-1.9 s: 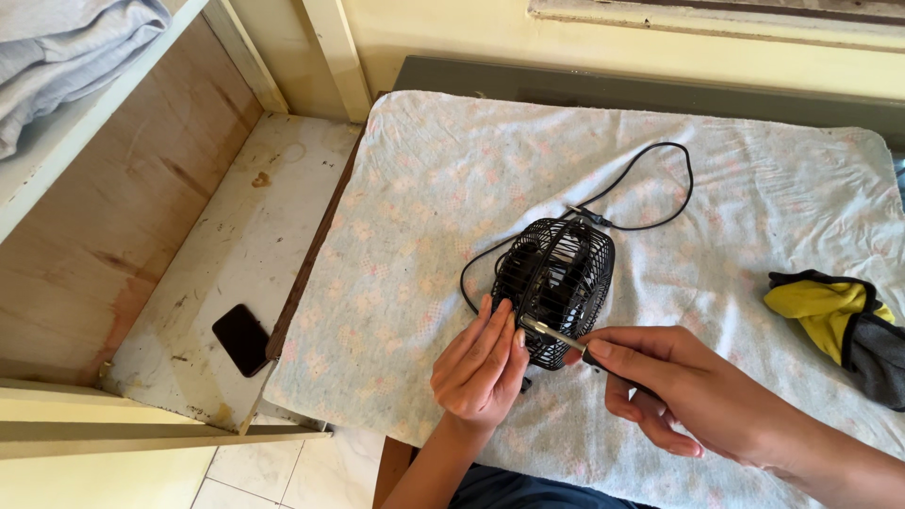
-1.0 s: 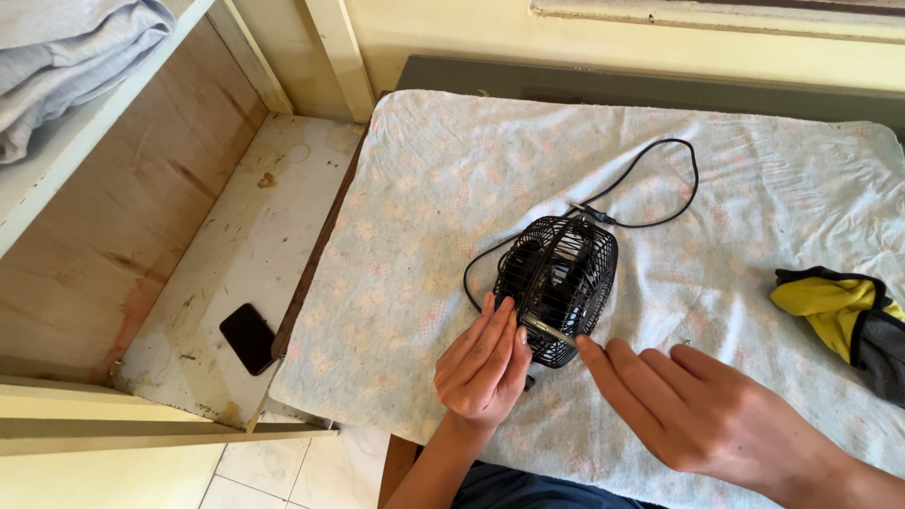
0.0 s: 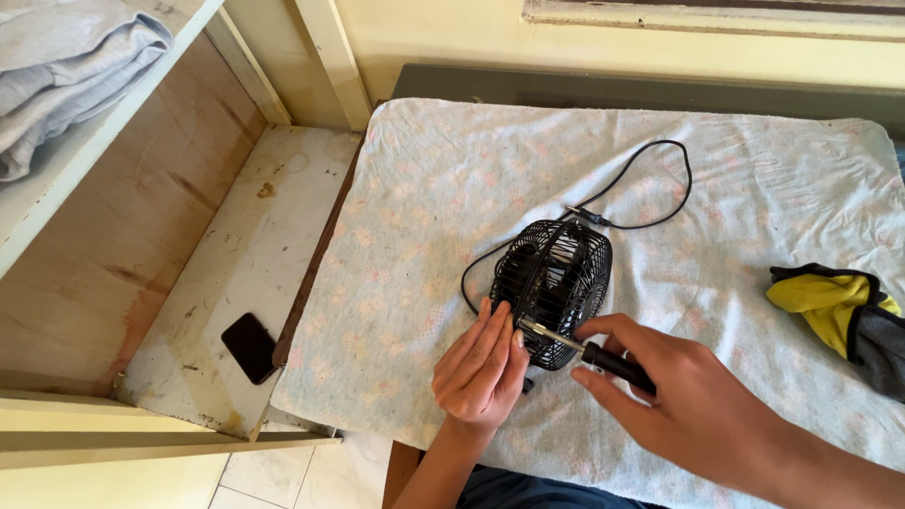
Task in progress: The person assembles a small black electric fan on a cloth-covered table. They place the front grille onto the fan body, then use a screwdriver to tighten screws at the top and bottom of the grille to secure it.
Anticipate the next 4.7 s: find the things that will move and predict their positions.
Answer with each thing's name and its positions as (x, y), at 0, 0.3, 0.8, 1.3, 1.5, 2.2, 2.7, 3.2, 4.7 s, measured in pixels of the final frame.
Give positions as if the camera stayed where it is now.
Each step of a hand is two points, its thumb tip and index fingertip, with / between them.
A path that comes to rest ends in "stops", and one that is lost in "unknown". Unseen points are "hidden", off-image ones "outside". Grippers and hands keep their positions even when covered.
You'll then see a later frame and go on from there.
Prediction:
black-handled screwdriver: (593, 353) (561, 339) (568, 344) (588, 361) (591, 359) (587, 355) (580, 353) (588, 358) (590, 353)
right hand: (586, 386)/(588, 344) (640, 379)/(574, 334) (598, 385)/(587, 340) (590, 334)/(571, 379) (597, 331)/(572, 385) (602, 388)/(579, 338) (617, 388)/(589, 331) (592, 345)/(587, 382) (603, 378)/(600, 361)

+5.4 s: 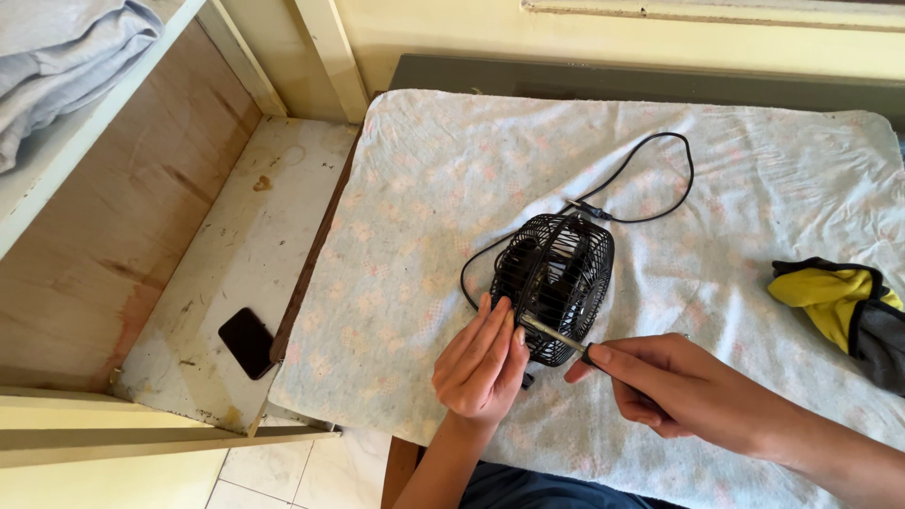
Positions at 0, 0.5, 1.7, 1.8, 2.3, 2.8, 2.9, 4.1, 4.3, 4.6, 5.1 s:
black-handled screwdriver: (590, 355) (660, 360) (719, 343) (718, 345) (712, 338) (722, 341) (724, 361) (603, 438) (598, 437) (598, 440) (591, 424)
left hand: (517, 322)/(509, 309) (509, 321)/(497, 307) (683, 344)/(688, 333) (682, 343)/(686, 335) (677, 341)/(675, 334) (677, 347)/(679, 336) (670, 357)/(672, 345) (553, 388)/(569, 385) (549, 391)/(565, 388) (550, 394)/(564, 389) (561, 402)/(568, 392)
right hand: (593, 341)/(570, 379) (663, 378)/(638, 359) (708, 352)/(697, 333) (703, 351)/(697, 332) (699, 348)/(693, 327) (698, 347)/(695, 324) (691, 361)/(689, 332) (597, 442)/(590, 411) (591, 444)/(587, 414) (586, 443)/(589, 412) (597, 442)/(583, 393)

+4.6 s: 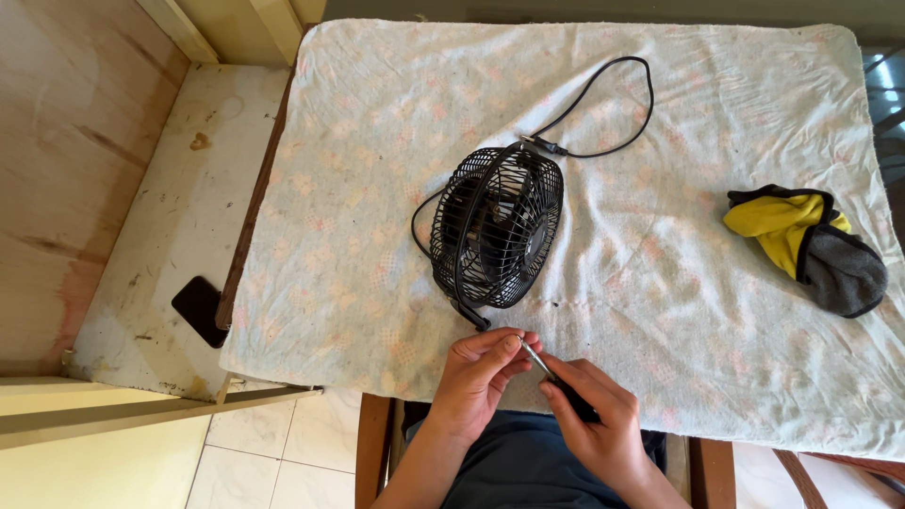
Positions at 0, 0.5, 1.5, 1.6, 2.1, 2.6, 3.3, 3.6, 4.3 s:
black-handled screwdriver: (557, 382) (550, 367) (537, 339) (536, 335) (549, 346) (549, 337) (551, 324) (554, 320) (553, 315)
left hand: (509, 341)/(524, 334) (520, 348)/(527, 337) (470, 322)/(470, 313) (465, 320)/(460, 313) (492, 308)/(477, 306) (490, 305)/(475, 303) (491, 304)/(473, 308) stops
right hand: (546, 386)/(548, 356) (557, 383)/(541, 337) (544, 352)/(517, 314) (546, 341)/(516, 309) (542, 328)/(513, 307) (538, 320)/(510, 301) (537, 336)/(531, 309) (539, 327)/(533, 300) (538, 329)/(535, 298)

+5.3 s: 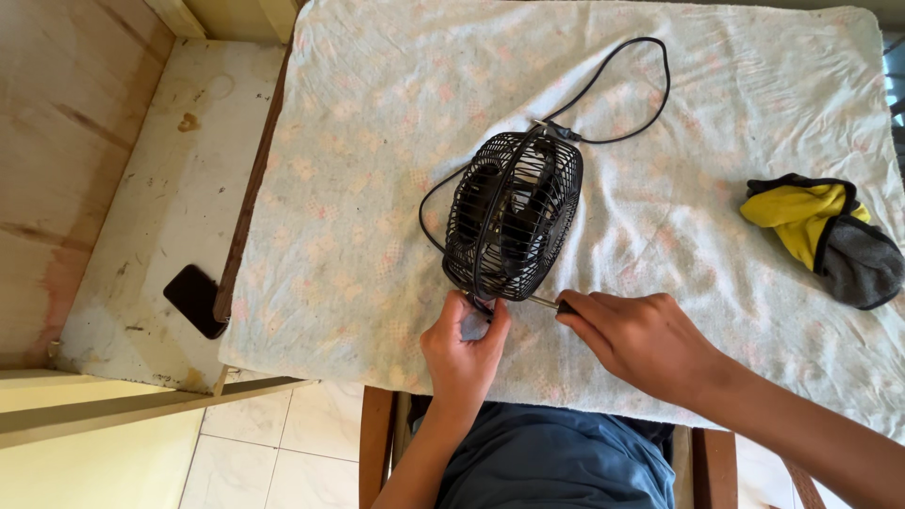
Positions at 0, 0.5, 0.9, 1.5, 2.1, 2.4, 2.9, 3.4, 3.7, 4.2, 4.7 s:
right hand: (569, 324)/(572, 302) (559, 300)/(550, 323) (599, 320)/(556, 283) (571, 328)/(546, 290) (566, 294)/(541, 322) (552, 317)/(536, 291) (604, 320)/(556, 291) (564, 326)/(558, 305) (569, 296)/(552, 340) (561, 338)/(556, 289) (619, 316)/(558, 285)

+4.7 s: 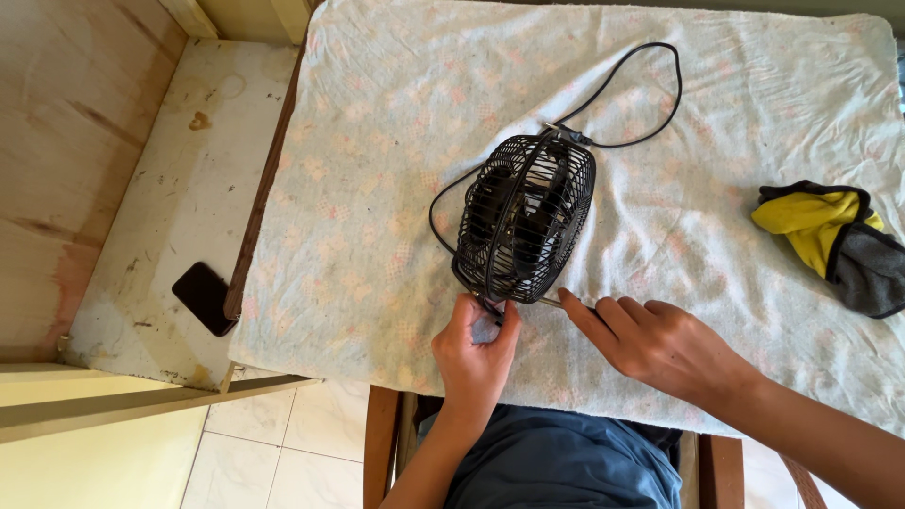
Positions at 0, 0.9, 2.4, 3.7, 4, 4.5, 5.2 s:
black-handled screwdriver: (561, 305) (569, 319) (574, 321) (557, 308) (572, 310) (570, 315) (554, 306)
right hand: (625, 320)/(565, 287) (572, 302)/(556, 337) (572, 297)/(559, 346) (582, 341)/(556, 297) (568, 314)/(548, 300) (562, 317)/(547, 309) (609, 328)/(559, 305)

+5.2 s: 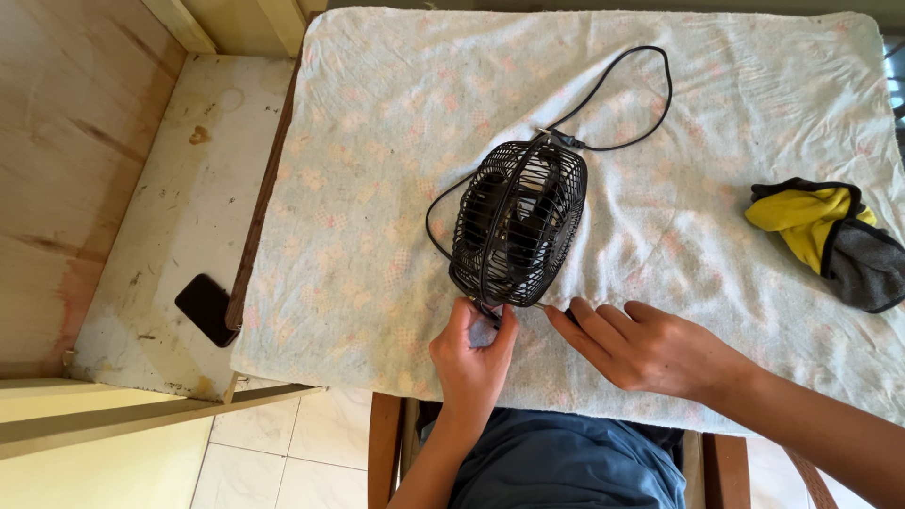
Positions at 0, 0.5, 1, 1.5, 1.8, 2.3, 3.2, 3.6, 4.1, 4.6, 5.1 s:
black-handled screwdriver: (550, 310) (568, 319) (569, 326) (560, 321) (569, 316) (563, 317) stops
right hand: (605, 330)/(555, 308) (567, 333)/(548, 301) (570, 303)/(544, 333) (586, 342)/(550, 307) (607, 331)/(553, 306) (565, 331)/(549, 303) (554, 355)/(555, 300) (587, 334)/(565, 297) (572, 315)/(571, 343) (561, 317)/(554, 345) (603, 352)/(557, 304)

